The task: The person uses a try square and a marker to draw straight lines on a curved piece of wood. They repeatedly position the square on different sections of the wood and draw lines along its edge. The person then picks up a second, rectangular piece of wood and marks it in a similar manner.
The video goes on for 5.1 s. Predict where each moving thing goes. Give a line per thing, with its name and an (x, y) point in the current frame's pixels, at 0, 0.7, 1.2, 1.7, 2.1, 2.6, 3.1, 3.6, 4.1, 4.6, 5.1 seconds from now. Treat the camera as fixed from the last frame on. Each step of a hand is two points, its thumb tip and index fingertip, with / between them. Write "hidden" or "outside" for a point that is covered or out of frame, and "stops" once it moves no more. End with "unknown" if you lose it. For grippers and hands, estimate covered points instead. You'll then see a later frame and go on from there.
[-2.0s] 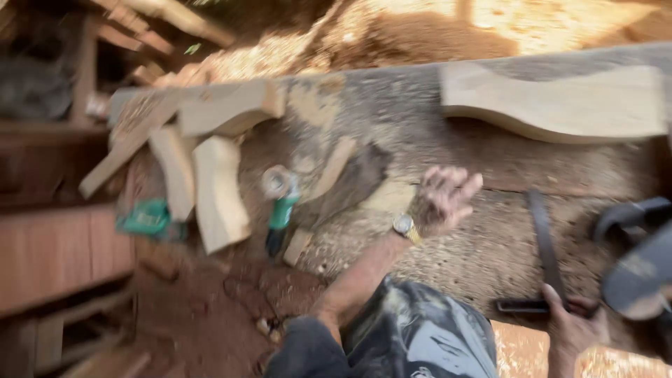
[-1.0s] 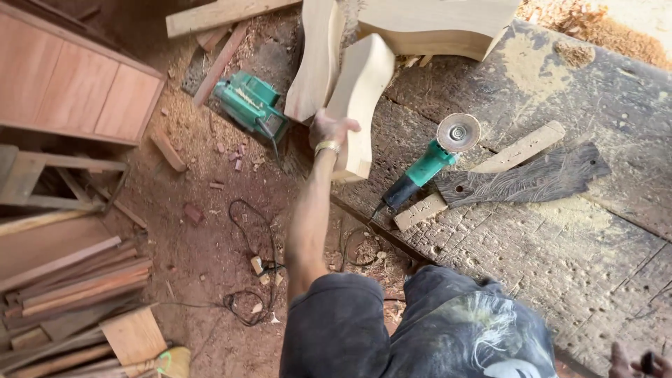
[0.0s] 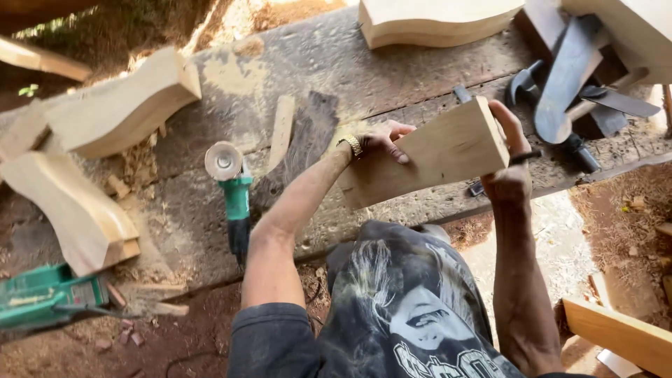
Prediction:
curved pale wooden leg block: (430, 154) (385, 95) (334, 84) (339, 75) (376, 78) (370, 103) (354, 93) (365, 91) (357, 84) (357, 88) (354, 83)
metal try square with black handle: (465, 99) (465, 99) (465, 99) (462, 127) (449, 1) (339, 26) (318, 37) (342, 36) outside (324, 16) (330, 40)
black marker: (524, 158) (414, 145) (479, 172) (515, 187) (530, 159) (456, 137) (459, 127) (444, 130) (442, 147) (432, 145) (421, 133)
left hand: (403, 164)/(426, 140) (392, 189)/(351, 126) (360, 131)/(296, 82) (350, 113)/(299, 53) (386, 145)/(354, 91) (381, 177)/(382, 169) (381, 170)/(378, 164) (381, 180)/(375, 177) (386, 186)/(372, 194) stops
right hand: (490, 168)/(488, 106) (366, 175)/(421, 109) (489, 180)/(532, 185) (492, 187)/(502, 190) (504, 149)/(504, 163) (429, 134)/(433, 141) (424, 133)/(423, 131) (416, 134)/(410, 130) (415, 155)/(409, 150) (407, 153)/(402, 147) (396, 139)/(396, 139)

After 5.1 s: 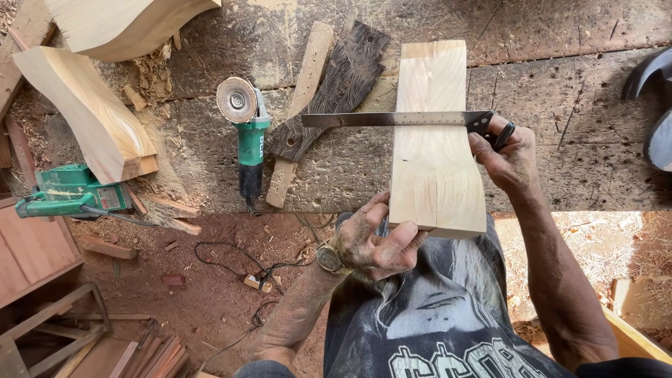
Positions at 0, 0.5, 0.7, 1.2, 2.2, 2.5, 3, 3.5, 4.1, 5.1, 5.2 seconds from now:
metal try square with black handle: (416, 119) (415, 60) (415, 58) (414, 57) (414, 54) (413, 49) (416, 42) (416, 55) (414, 60) (414, 70) (413, 71)
black marker: (504, 135) (496, 77) (494, 76) (493, 66) (495, 70) (492, 61) (490, 58) (494, 72) (493, 74) (494, 86) (493, 85)
left hand: (425, 230)/(406, 238) (424, 223)/(401, 236) (422, 223)/(402, 230) (417, 211)/(403, 220) (423, 226)/(402, 233) (415, 221)/(404, 230) (417, 212)/(433, 214) (418, 211)/(437, 219) (421, 214)/(437, 219) (426, 217)/(437, 222) (428, 219)/(435, 225)
right hand: (466, 135)/(466, 129) (466, 75)/(467, 83) (460, 80)/(461, 80) (461, 79)/(462, 77) (460, 77)/(462, 78) (457, 70)/(463, 72) (458, 67)/(460, 67) (462, 81)/(464, 79) (459, 86)/(465, 83) (460, 99)/(462, 90) (460, 98)/(463, 90)

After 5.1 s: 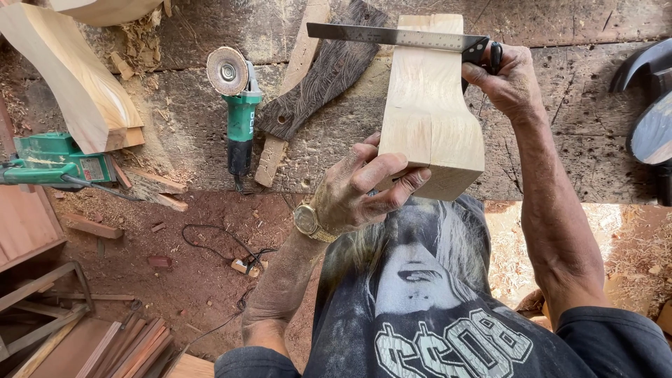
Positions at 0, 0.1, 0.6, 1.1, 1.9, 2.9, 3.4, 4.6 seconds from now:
curved pale wooden leg block: (430, 107) (430, 109) (430, 109) (429, 109) (429, 108) (430, 107) (434, 105) (374, 136)
metal try square with black handle: (414, 39) (413, 40) (412, 52) (415, 29) (412, 47) (410, 50) (413, 48) (570, 82)
left hand: (419, 181)/(430, 183) (421, 183)/(427, 186) (418, 184)/(427, 186) (420, 188)/(427, 187) (418, 188)/(425, 186) (419, 187)/(427, 186) (417, 184)/(429, 185) (292, 176)/(306, 163)
right hand: (460, 70)/(462, 61) (460, 69)/(463, 62) (460, 80)/(464, 72) (459, 58)/(462, 52) (460, 76)/(462, 69) (460, 82)/(461, 71) (464, 78)/(465, 68) (580, 141)/(622, 131)

